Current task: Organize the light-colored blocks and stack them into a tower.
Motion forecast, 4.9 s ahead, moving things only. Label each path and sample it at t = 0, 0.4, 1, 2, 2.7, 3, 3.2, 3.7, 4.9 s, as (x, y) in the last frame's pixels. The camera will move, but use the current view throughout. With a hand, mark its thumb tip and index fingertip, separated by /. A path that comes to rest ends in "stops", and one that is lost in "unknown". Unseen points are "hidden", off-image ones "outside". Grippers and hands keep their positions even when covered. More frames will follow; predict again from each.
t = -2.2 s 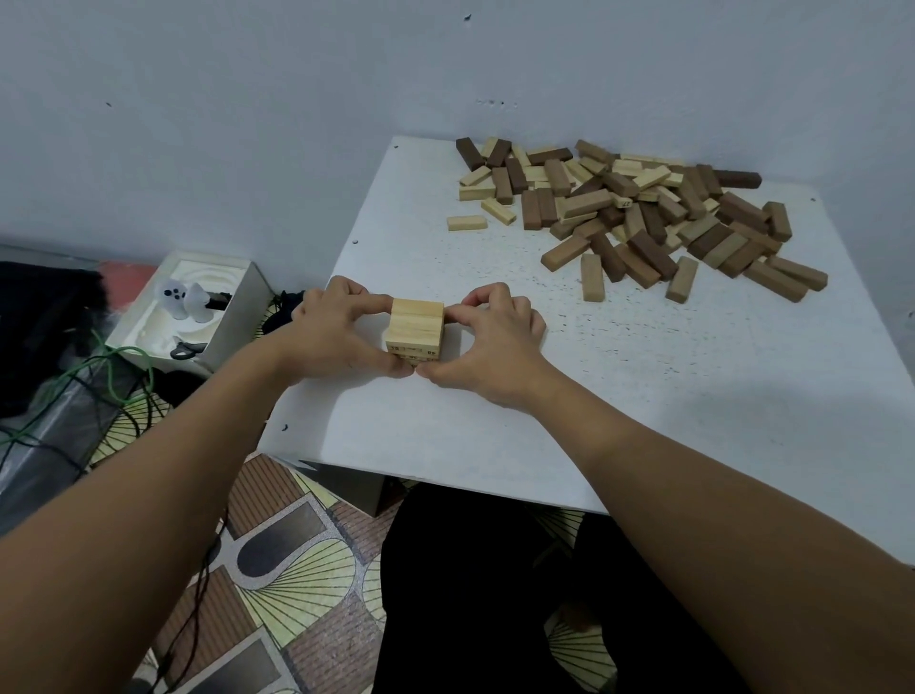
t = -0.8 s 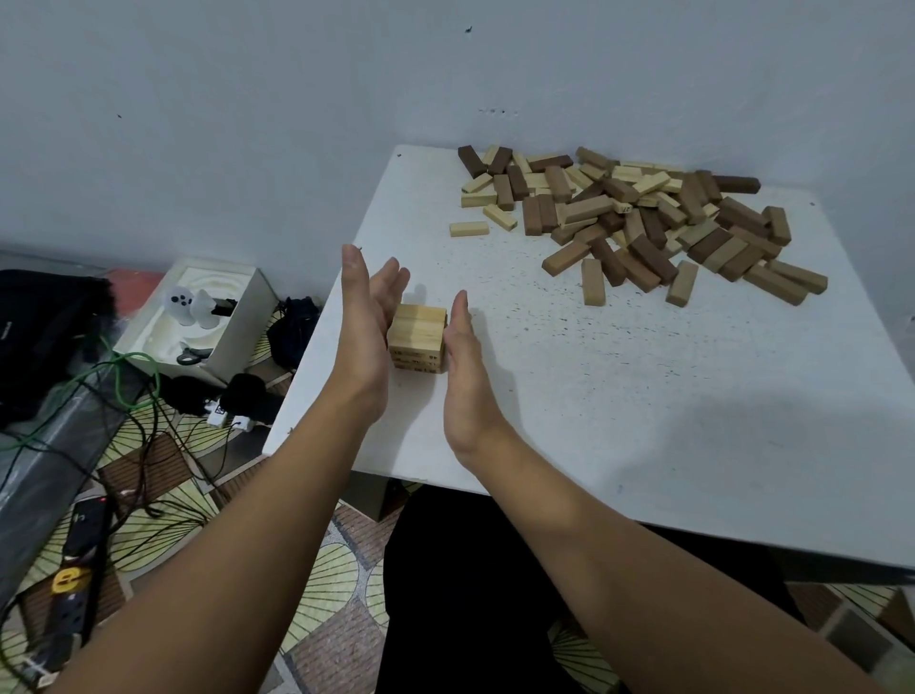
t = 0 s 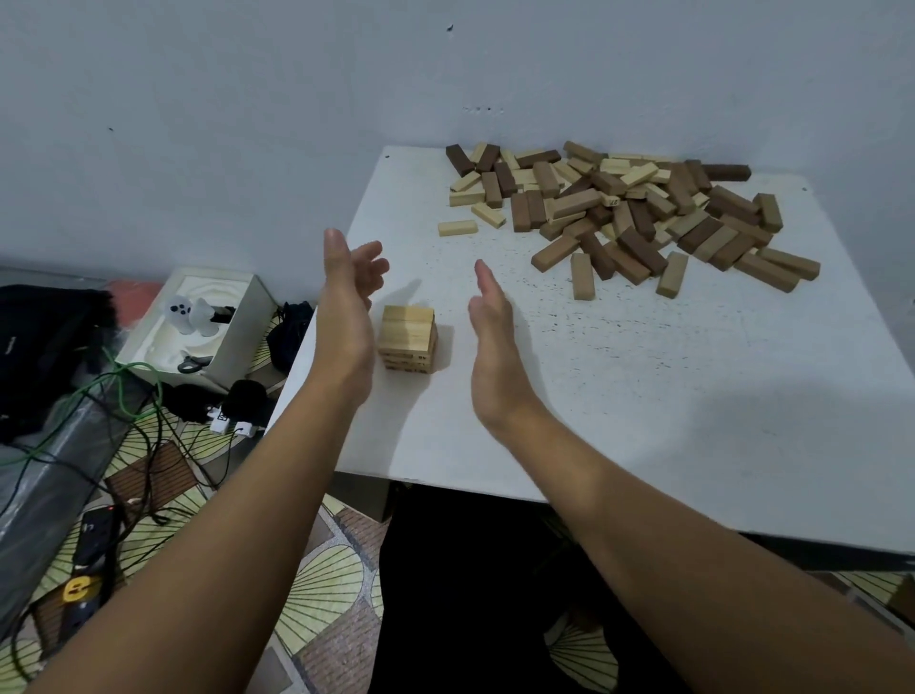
light wooden block: hidden hidden hidden hidden hidden hidden (619, 249) (640, 351) (638, 375)
light wooden block: hidden hidden hidden hidden hidden hidden (705, 244) (669, 372) (657, 375)
light wooden block: (639, 173) (639, 173) (639, 173) (646, 194) (646, 198) (657, 187) (676, 218) (677, 316) (677, 360)
left hand: (334, 239)/(386, 249) (522, 222)/(519, 211) (596, 215)/(599, 183) (601, 224)/(597, 220) (605, 226)/(595, 193) (621, 232)/(600, 193) (636, 273)/(616, 230) (656, 382)/(631, 331) (672, 400)/(647, 344)
right hand: (470, 297)/(480, 265) (585, 282)/(587, 243) (629, 218)/(635, 182) (650, 200)/(652, 189) (645, 203)/(651, 189) (652, 193)/(665, 180) (670, 232)/(679, 215) (677, 326)/(674, 323) (669, 363)/(664, 337)

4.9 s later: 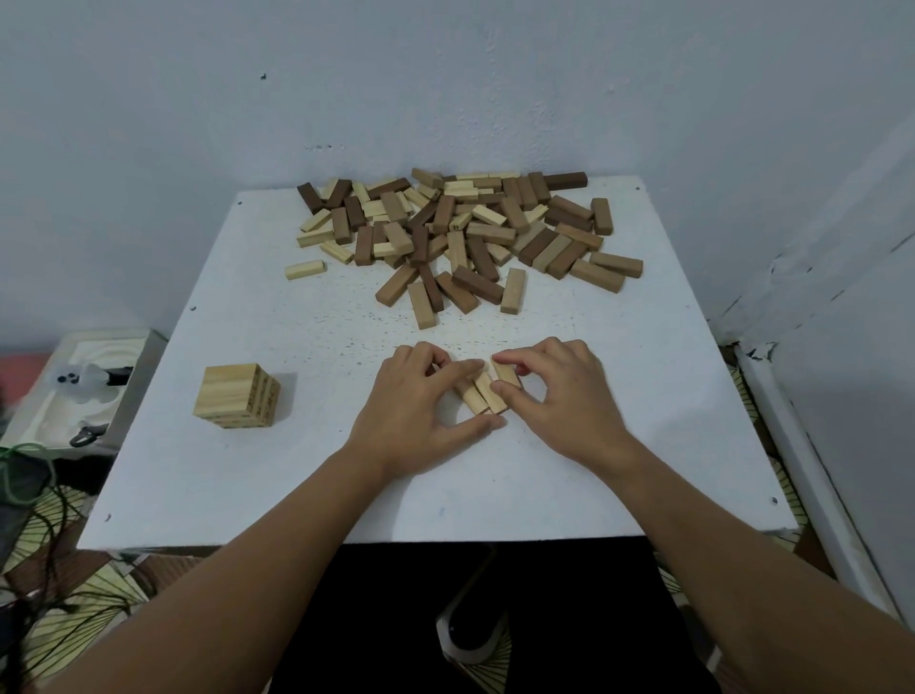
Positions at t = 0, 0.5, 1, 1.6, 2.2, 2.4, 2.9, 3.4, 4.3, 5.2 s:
light wooden block: (470, 396) (464, 390) (466, 383) (468, 385) (468, 384) (462, 373) (267, 353) (199, 381) (192, 389) (201, 386)
light wooden block: (490, 392) (481, 385) (482, 381) (483, 382) (482, 383) (477, 373) (287, 354) (218, 378) (210, 386) (221, 384)
light wooden block: (506, 375) (504, 372) (499, 379) (499, 382) (499, 382) (494, 372) (306, 353) (238, 376) stops
left hand: (499, 417)/(479, 363) (487, 405)/(472, 348) (485, 400)/(475, 352) (479, 408)/(473, 358) (482, 409)/(479, 358) (477, 401)/(475, 346) (285, 380)/(289, 317) (209, 405)/(215, 349) (185, 433)/(206, 357) (182, 422)/(215, 364)
right hand: (497, 379)/(496, 354) (505, 396)/(495, 338) (492, 395)/(490, 347) (490, 398)/(493, 348) (486, 400)/(487, 351) (482, 396)/(483, 346) (295, 381)/(301, 323) (226, 402)/(235, 348) (221, 420)/(242, 349) (220, 418)/(231, 357)

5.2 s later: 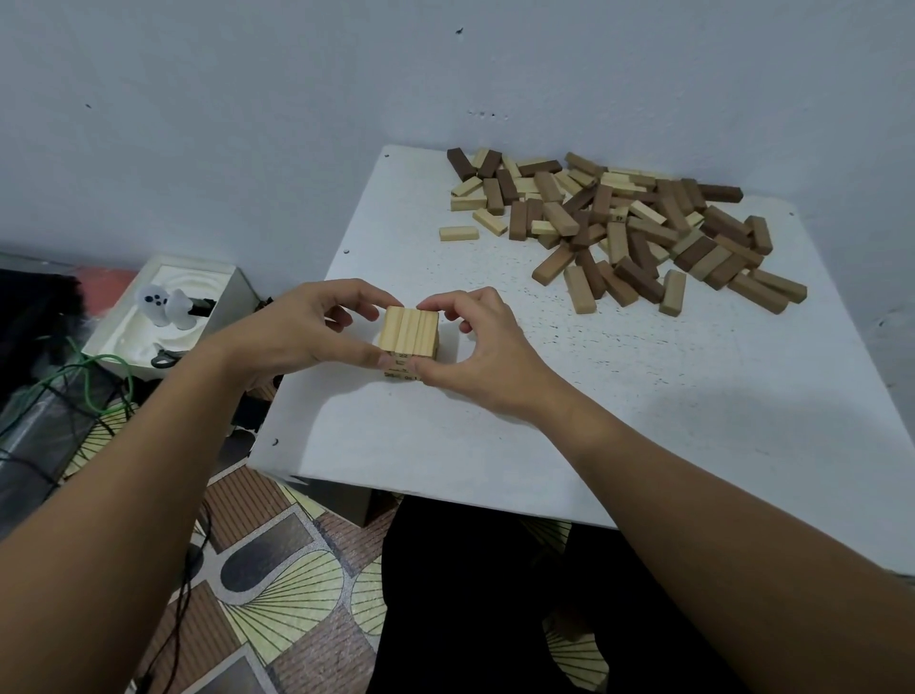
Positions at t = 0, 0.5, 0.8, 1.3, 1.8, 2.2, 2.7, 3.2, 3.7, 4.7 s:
light wooden block: (459, 233) (459, 233) (459, 233) (459, 233) (459, 233) (459, 233) (497, 268) (541, 309) (592, 356) (620, 398)
light wooden block: (489, 222) (489, 222) (489, 222) (489, 222) (489, 222) (489, 222) (497, 226) (532, 270) (598, 368) (630, 402)
light wooden block: hidden hidden hidden hidden hidden (568, 227) (570, 229) (603, 270) (634, 364) (654, 404)
left hand: (390, 360)/(404, 309) (385, 365)/(405, 295) (412, 290)/(415, 232) (588, 273)/(580, 224) (557, 245)/(552, 216) (502, 248)/(480, 218) (493, 228)/(484, 210) (526, 281)/(511, 288) (621, 372)/(586, 370) (632, 427)/(634, 378)
right hand: (409, 364)/(419, 305) (409, 358)/(425, 295) (505, 302)/(495, 285) (636, 305)/(642, 262) (588, 250)/(570, 216) (579, 235)/(570, 222) (575, 224)/(573, 223) (607, 279)/(601, 247) (638, 362)/(636, 346) (645, 426)/(646, 371)

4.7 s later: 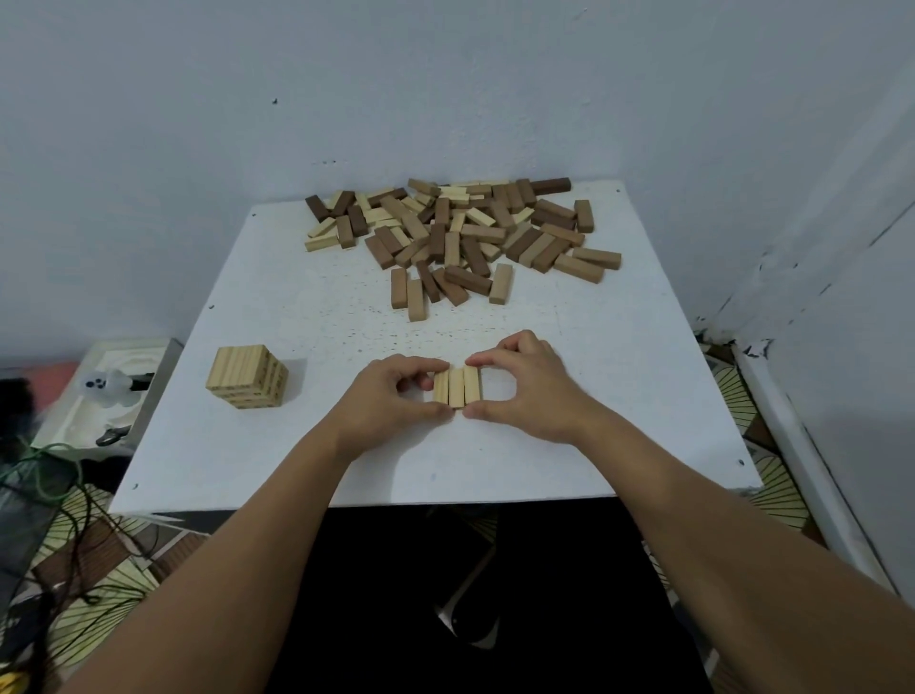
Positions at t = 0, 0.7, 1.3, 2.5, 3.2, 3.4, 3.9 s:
light wooden block: (472, 385) (470, 386) (465, 387) (443, 404) stops
left hand: (451, 410)/(450, 366) (449, 407)/(453, 361) (468, 405)/(439, 370) (432, 417)/(419, 374) (434, 416)/(418, 386) (430, 421)/(419, 362) (426, 414)/(433, 366)
right hand: (462, 406)/(467, 357) (458, 405)/(465, 360) (475, 387)/(468, 363) (469, 402)/(474, 379) (460, 419)/(469, 361) (460, 418)/(468, 356) (459, 416)/(461, 363)

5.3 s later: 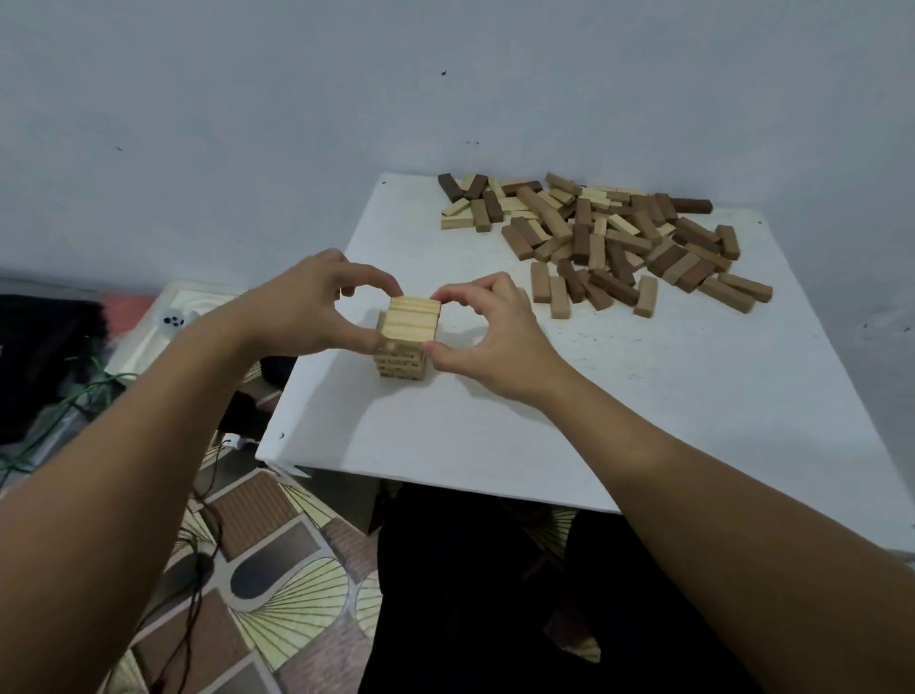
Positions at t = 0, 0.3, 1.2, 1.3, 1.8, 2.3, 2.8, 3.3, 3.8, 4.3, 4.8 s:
light wooden block: (415, 305) (401, 312) stops
left hand: (390, 343)/(411, 299) (371, 346)/(393, 308) (371, 346)/(385, 292) (371, 349)/(385, 293) (377, 356)/(385, 300) (369, 347)/(386, 302) (394, 243)/(392, 236) (553, 241)/(539, 213) (567, 243)/(559, 216) (571, 250)/(578, 214) (553, 250)/(543, 227)
right hand: (424, 347)/(428, 298) (409, 350)/(416, 307) (411, 353)/(420, 305) (412, 353)/(421, 305) (412, 355)/(421, 301) (412, 353)/(419, 303) (498, 300)/(498, 282) (598, 255)/(600, 227) (605, 237)/(595, 233) (617, 222)/(617, 210) (604, 234)/(604, 227)

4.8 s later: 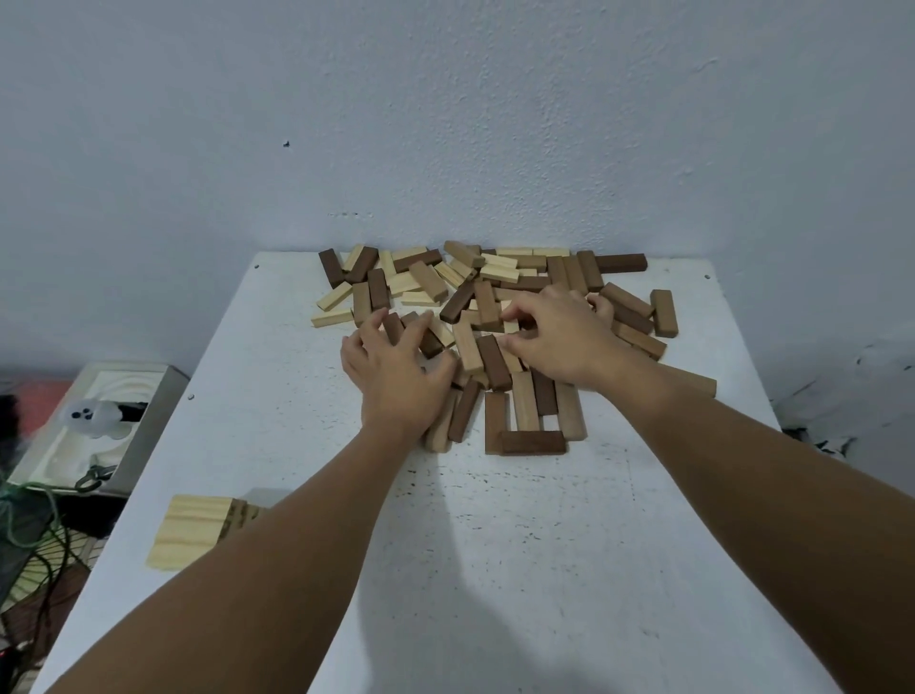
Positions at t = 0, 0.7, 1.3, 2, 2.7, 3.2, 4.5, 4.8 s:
light wooden block: (440, 331) (436, 337) (439, 336) (440, 338) (440, 337) (440, 338) (515, 569) (510, 577)
light wooden block: hidden hidden (512, 339) (515, 346) (522, 340) (532, 364) (542, 528) (537, 555)
left hand: (443, 349)/(432, 318) (452, 346)/(429, 316) (455, 346)/(430, 317) (457, 350)/(431, 320) (455, 349)/(429, 319) (455, 350)/(430, 320) (523, 603)/(515, 533) (528, 615)/(509, 522)
right hand: (500, 328)/(505, 313) (523, 336)/(490, 325) (517, 346)/(521, 327) (521, 369)/(498, 350) (523, 372)/(511, 322) (533, 364)/(502, 339) (538, 536)/(545, 540) (535, 559)/(540, 554)

